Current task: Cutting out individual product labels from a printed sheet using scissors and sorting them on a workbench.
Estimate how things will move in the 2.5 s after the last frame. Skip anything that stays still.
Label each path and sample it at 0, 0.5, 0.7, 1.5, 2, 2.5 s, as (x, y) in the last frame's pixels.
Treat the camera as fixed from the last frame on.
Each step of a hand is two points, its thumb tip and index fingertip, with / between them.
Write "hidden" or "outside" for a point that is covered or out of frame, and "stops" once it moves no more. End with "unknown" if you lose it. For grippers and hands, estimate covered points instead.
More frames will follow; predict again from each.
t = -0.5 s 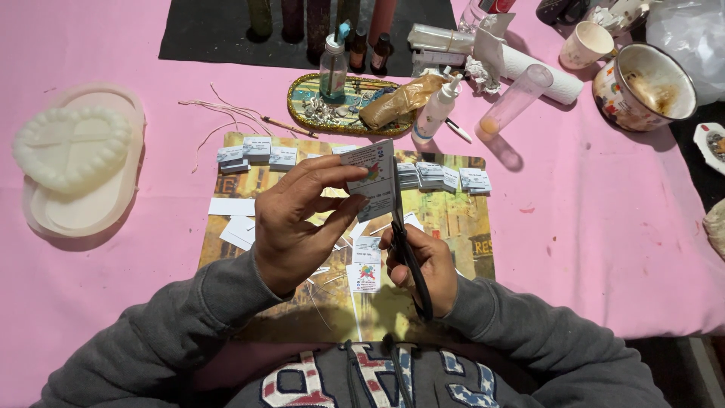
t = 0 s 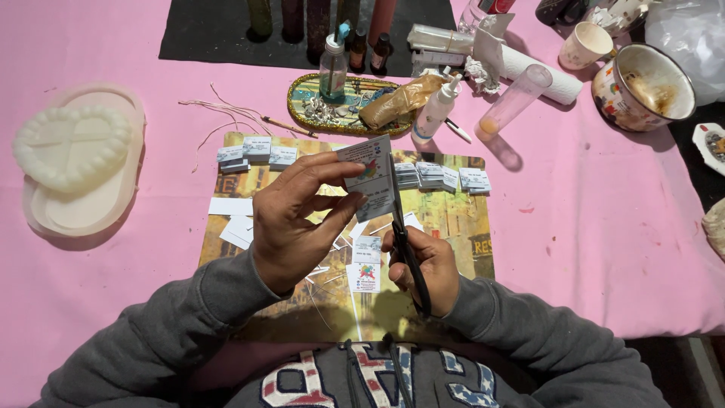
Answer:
black scissors: (403, 241) (403, 240) (403, 239) (409, 240) (409, 240) (424, 242)
printed product label: (369, 177) (368, 177) (368, 177) (380, 193) (383, 197) (366, 206)
left hand: (361, 202)/(360, 169) (361, 202)/(362, 166) (362, 202)/(362, 165) (370, 215)/(372, 177) (375, 221)/(377, 183) (365, 219)/(358, 200)
right hand: (395, 273)/(385, 249) (395, 270)/(387, 254) (389, 268)/(387, 258) (385, 262)/(390, 256) (388, 264)/(390, 259) (401, 273)/(399, 257)

